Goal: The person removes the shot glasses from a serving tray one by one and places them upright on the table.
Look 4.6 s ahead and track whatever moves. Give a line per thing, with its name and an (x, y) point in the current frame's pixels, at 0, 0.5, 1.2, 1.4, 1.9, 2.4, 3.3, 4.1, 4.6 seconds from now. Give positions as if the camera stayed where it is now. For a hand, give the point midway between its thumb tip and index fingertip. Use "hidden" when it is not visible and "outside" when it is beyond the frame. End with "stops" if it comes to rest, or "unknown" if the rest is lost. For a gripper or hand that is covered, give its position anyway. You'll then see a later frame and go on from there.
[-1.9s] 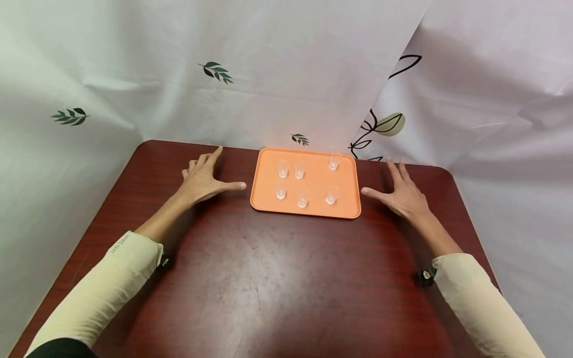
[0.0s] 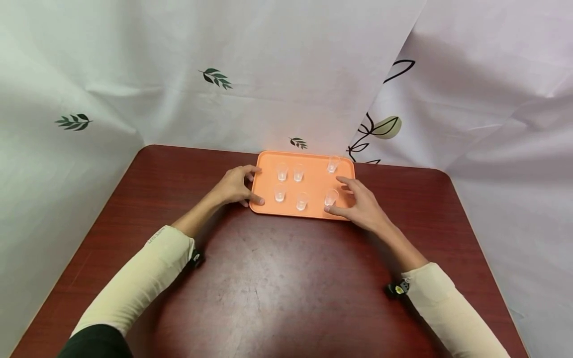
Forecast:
clear shot glass: (330, 199) (331, 198) (332, 196) (332, 196) (338, 195) (344, 194) (365, 176) (366, 170) (365, 166)
right hand: (329, 194) (322, 196) (324, 195) (324, 196) (330, 195) (338, 193) (360, 174) (363, 165) (362, 161)

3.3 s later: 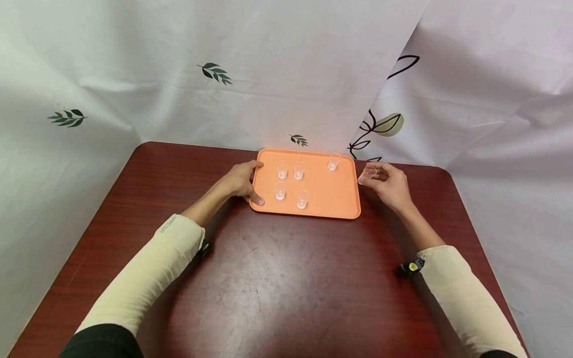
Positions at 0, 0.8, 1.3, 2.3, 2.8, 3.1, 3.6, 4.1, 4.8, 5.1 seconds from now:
right hand: (362, 172) (364, 163) (363, 159) (368, 165) (370, 172) (366, 177) (348, 183) (320, 195) (297, 201) (295, 200)

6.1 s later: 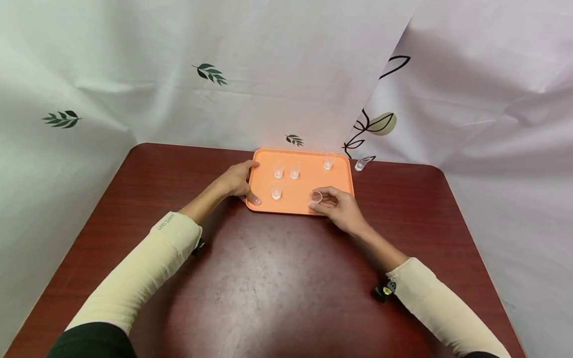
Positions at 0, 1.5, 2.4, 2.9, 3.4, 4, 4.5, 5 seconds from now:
clear shot glass: (316, 199) (369, 178) (375, 171) (376, 167) stops
right hand: (308, 200) (368, 174) (374, 164) (375, 161) (377, 163) (380, 170) (375, 175) (354, 174)

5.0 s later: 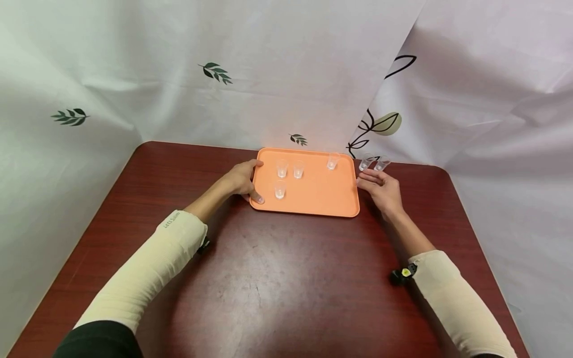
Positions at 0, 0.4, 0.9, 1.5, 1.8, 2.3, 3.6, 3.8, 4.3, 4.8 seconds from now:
clear shot glass: (332, 162) (332, 162) (332, 162) (332, 162) (333, 162) (331, 164) (348, 172) (353, 173) (366, 178) (382, 179)
right hand: (358, 174) (351, 170) (342, 165) (334, 160) (331, 158) (329, 157) (347, 164) (352, 166) (366, 172) (383, 171)

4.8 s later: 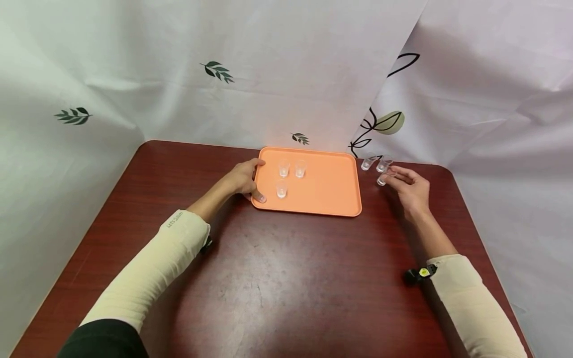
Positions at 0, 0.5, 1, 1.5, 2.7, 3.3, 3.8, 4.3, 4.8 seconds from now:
clear shot glass: (384, 178) (395, 176) (397, 171) stops
right hand: (385, 171) (397, 169) (398, 166) (399, 162) (407, 173) (399, 181) (380, 181) (362, 176) (341, 174)

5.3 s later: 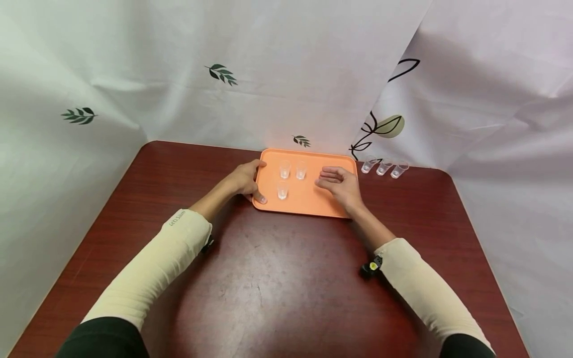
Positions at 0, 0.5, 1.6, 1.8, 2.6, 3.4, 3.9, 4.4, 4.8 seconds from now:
clear shot glass: (301, 172) (301, 172) (311, 175) (317, 177) (345, 183) (370, 181) stops
right hand: (316, 174) (300, 170) (305, 172) (311, 174) (343, 175) (368, 175) (369, 174) (370, 175) (376, 182)

